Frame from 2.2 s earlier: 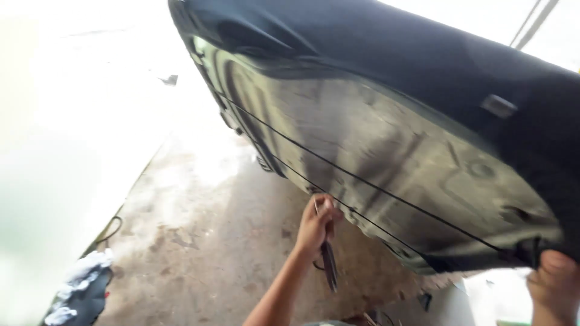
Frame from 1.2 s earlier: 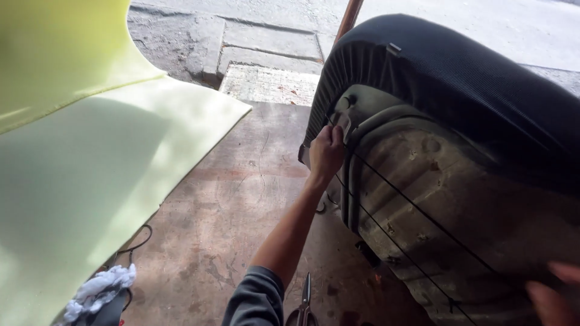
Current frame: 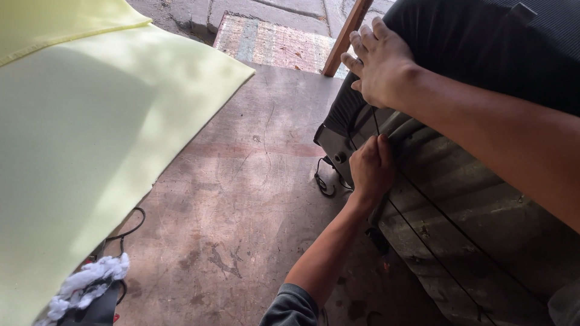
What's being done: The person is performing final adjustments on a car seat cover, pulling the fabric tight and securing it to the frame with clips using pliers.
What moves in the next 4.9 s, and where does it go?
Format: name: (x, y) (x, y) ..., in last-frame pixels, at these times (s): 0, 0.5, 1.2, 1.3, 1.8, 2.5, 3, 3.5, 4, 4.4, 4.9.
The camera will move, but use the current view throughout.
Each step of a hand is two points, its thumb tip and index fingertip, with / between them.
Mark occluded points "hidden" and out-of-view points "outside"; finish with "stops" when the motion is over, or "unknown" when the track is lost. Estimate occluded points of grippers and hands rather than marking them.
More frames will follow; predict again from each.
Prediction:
car seat with black cover: (471, 172) (464, 159) (479, 164) (478, 163) (501, 207) outside outside outside outside outside outside
black tension cord: (444, 215) (441, 210) (449, 218) (448, 216) (471, 247) (510, 270) (537, 289) outside outside outside (558, 297)
left hand: (381, 137)/(379, 155) (383, 136)/(379, 156) (387, 139)/(384, 158) (387, 139)/(382, 158) (392, 137)/(391, 159) (415, 150)/(423, 170) (476, 246)/(479, 257) outside outside outside outside
right hand: (353, 88)/(343, 55) (386, 49)/(434, 20) (365, 109)/(377, 109) (369, 97)/(382, 106) (399, 142)/(391, 144) outside outside outside outside outside outside

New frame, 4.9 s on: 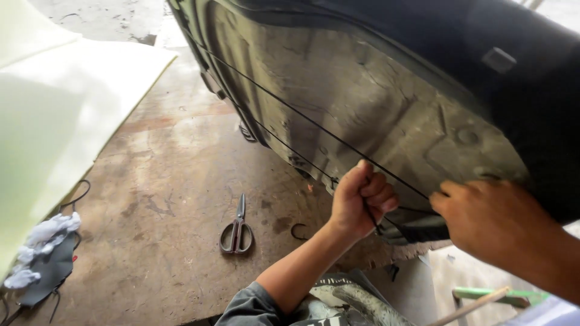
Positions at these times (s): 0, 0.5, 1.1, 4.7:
car seat with black cover: (381, 100) (371, 84) (364, 80) (355, 79)
black tension cord: (317, 125) (300, 113) (308, 111) (367, 143)
left hand: (367, 164)/(362, 191) (391, 189)/(361, 197) (403, 192)/(402, 185) (226, 93)/(215, 87)
right hand: (455, 208)/(451, 217) (436, 196)/(426, 199) (447, 195)/(443, 197) (521, 222)/(512, 219)

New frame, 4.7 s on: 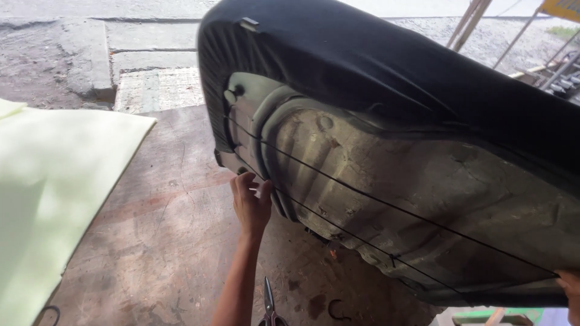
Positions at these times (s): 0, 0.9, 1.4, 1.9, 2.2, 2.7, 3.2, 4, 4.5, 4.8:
car seat with black cover: (390, 154) (448, 151) (456, 152) (415, 150) (436, 152) (461, 161) (488, 167) (472, 163) (485, 172) (489, 185)
black tension cord: (381, 201) (395, 218) (395, 218) (398, 213) (401, 210) (425, 221) (425, 220) (411, 217) (429, 223) (456, 234)
left hand: (268, 182)/(254, 178) (339, 112)/(310, 95) (353, 111)/(328, 89) (334, 143)/(330, 146) (520, 299)/(511, 274) (511, 282)/(501, 297) (498, 260)/(486, 275) (491, 261)/(478, 280) (552, 314)/(519, 304) outside/(561, 295)
right hand: (558, 270)/(544, 266) (566, 293)/(540, 276) (565, 297)/(542, 276) (575, 291)/(551, 276) outside/(561, 281) outside/(575, 293) outside outside outside outside

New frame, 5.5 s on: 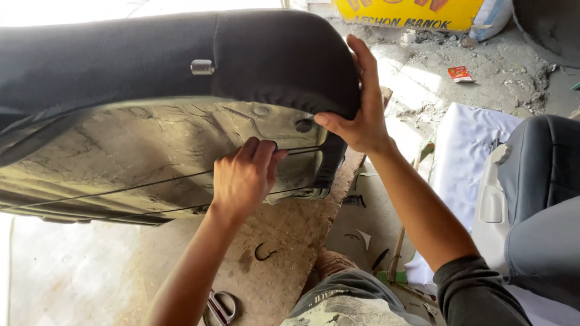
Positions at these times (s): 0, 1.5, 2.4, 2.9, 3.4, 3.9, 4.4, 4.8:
car seat with black cover: (172, 109) (182, 95) (184, 93) (196, 90) (211, 85) (211, 88) (201, 91) (198, 80)
black tension cord: (172, 179) (187, 165) (179, 162) (193, 158) hidden hidden hidden (205, 148)
left hand: (282, 148)/(268, 156) (283, 154)/(279, 162) (275, 148)/(271, 161) (306, 164)/(291, 165) (331, 145)/(317, 150) (331, 145)/(319, 154) (323, 132)/(321, 138) (326, 132)/(320, 143)
right hand: (318, 114)/(351, 40) (338, 141)/(320, 133) (303, 148)/(291, 138) (340, 138)/(348, 69) (337, 146)/(347, 82) (331, 157)/(355, 104) (328, 157)/(353, 106) (338, 138)/(340, 57)

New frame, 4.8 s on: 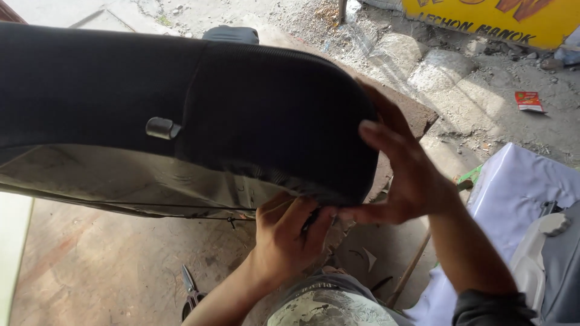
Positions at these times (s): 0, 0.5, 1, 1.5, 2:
car seat with black cover: (177, 122) (179, 122) (195, 144) (201, 160) (168, 145)
black tension cord: (172, 206) (168, 209) (170, 213) (168, 219) (139, 220)
left hand: (329, 207)/(319, 216) (339, 209)/(320, 215) (340, 213)/(318, 216) (301, 217)/(306, 218) (283, 213)/(276, 223)
right hand: (343, 216)/(363, 128) (331, 194)/(353, 123) (337, 203)/(381, 116) (350, 217)/(398, 127) (337, 212)/(377, 151)

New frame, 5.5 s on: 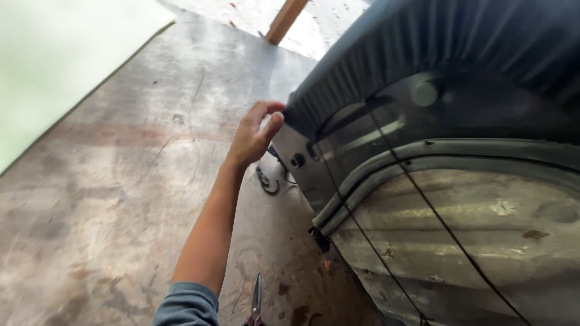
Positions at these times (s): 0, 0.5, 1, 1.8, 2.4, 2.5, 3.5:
car seat with black cover: (453, 163) (480, 184) (492, 198) (456, 209) (478, 247) (490, 258) (482, 273)
black tension cord: hidden hidden (426, 256) (411, 248) (445, 274) (448, 279) (459, 284)
left hand: (285, 114)/(285, 106) (308, 138)/(287, 109) (308, 137)/(295, 115) (319, 215)/(309, 201) outside (409, 324)/(410, 303) (366, 288)/(365, 275)

